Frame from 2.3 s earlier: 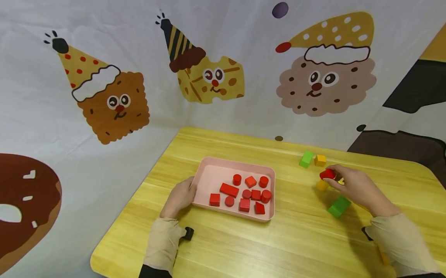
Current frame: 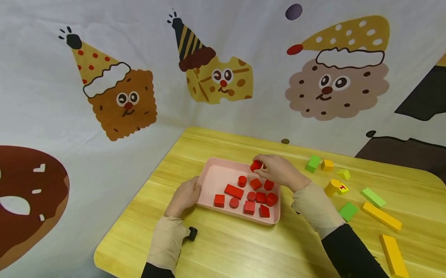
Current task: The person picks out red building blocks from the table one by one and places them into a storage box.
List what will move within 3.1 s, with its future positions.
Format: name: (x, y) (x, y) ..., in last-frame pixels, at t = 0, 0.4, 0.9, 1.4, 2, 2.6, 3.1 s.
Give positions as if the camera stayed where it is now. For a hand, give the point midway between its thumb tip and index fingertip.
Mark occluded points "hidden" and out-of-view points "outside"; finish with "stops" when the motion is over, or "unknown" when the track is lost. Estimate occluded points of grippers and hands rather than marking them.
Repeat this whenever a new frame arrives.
red cylinder block: (256, 165) (248, 164) (248, 166) (247, 172) stops
right hand: (256, 168) (249, 167) (247, 171) (247, 177) (247, 177) (255, 174) (267, 174)

